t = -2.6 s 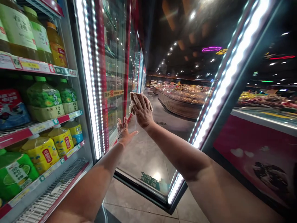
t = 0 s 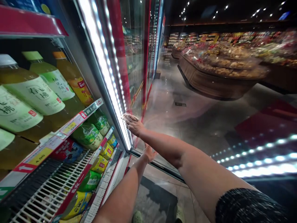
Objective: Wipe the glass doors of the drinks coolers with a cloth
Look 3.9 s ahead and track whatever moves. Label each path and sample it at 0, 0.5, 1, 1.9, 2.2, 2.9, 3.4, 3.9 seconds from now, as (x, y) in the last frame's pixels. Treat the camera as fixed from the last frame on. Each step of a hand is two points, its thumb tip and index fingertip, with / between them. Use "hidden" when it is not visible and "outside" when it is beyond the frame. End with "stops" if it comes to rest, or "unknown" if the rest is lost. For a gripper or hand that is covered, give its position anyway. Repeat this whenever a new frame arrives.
beige cleaning cloth: (130, 118) (132, 112) (132, 117) (127, 111) (128, 115) (129, 116) (143, 116) (153, 123)
right hand: (127, 125)/(121, 121) (128, 119)/(122, 112) (128, 122)/(123, 118) (125, 114)/(119, 112) (127, 114)/(124, 114) (126, 118)/(120, 114) (137, 124)/(133, 115) (149, 128)/(143, 120)

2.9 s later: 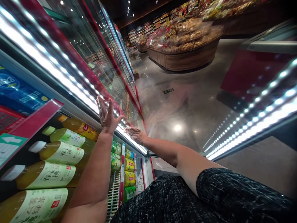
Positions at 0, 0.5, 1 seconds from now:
beige cleaning cloth: (132, 130) (142, 125) (151, 126)
right hand: (130, 133)/(124, 132) (141, 133)/(134, 128) (150, 132)/(143, 128)

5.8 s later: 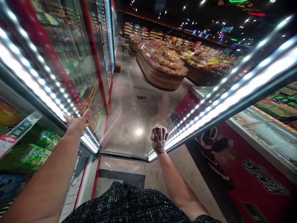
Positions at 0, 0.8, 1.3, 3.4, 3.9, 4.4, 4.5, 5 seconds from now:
beige cleaning cloth: (159, 132) (149, 133) (145, 131) (109, 125) (97, 119) (88, 120) (87, 122) (80, 117)
left hand: (91, 111)/(64, 111) (87, 114)/(75, 112) (84, 126)/(76, 114) unknown
right hand: (156, 136)/(155, 128) (147, 136)/(141, 131) (142, 135)/(135, 130) (108, 130)/(99, 125) (96, 127)/(87, 122) (85, 127)/(77, 121) (83, 127)/(75, 122) (74, 124)/(69, 119)

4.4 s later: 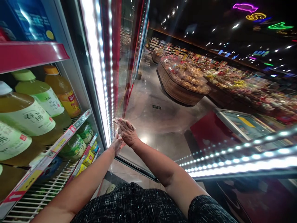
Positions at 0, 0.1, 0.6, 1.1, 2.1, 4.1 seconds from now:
beige cleaning cloth: (123, 125) (122, 126) (117, 120) (114, 114) (133, 124) hidden
right hand: (120, 130)/(115, 123) (118, 130)/(113, 124) (111, 125)/(107, 120) (108, 120)/(105, 113) (129, 130)/(123, 122) (164, 139)/(163, 129)

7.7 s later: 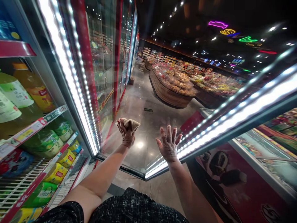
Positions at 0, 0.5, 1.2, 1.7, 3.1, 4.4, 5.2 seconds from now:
beige cleaning cloth: hidden (144, 134) (154, 139) (158, 140) (176, 134) stops
right hand: (157, 139)/(161, 128) (160, 141)/(166, 131) (177, 144)/(182, 135) (181, 146)/(188, 138) (182, 149)/(198, 138) (203, 134)/(212, 124) (203, 135)/(211, 126)

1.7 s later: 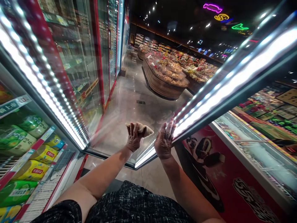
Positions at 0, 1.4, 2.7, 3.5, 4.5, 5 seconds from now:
beige cleaning cloth: (141, 130) (156, 123) (156, 121) (157, 121) (141, 119) (129, 112)
left hand: (141, 136)/(145, 129) (160, 132)/(166, 126) (155, 126)/(164, 120) (156, 126)/(165, 120) (141, 124)/(146, 116) (133, 118)/(133, 107)
right hand: (160, 134)/(165, 125) (158, 137)/(173, 124) (180, 121)/(188, 110) (180, 122)/(187, 111) stops

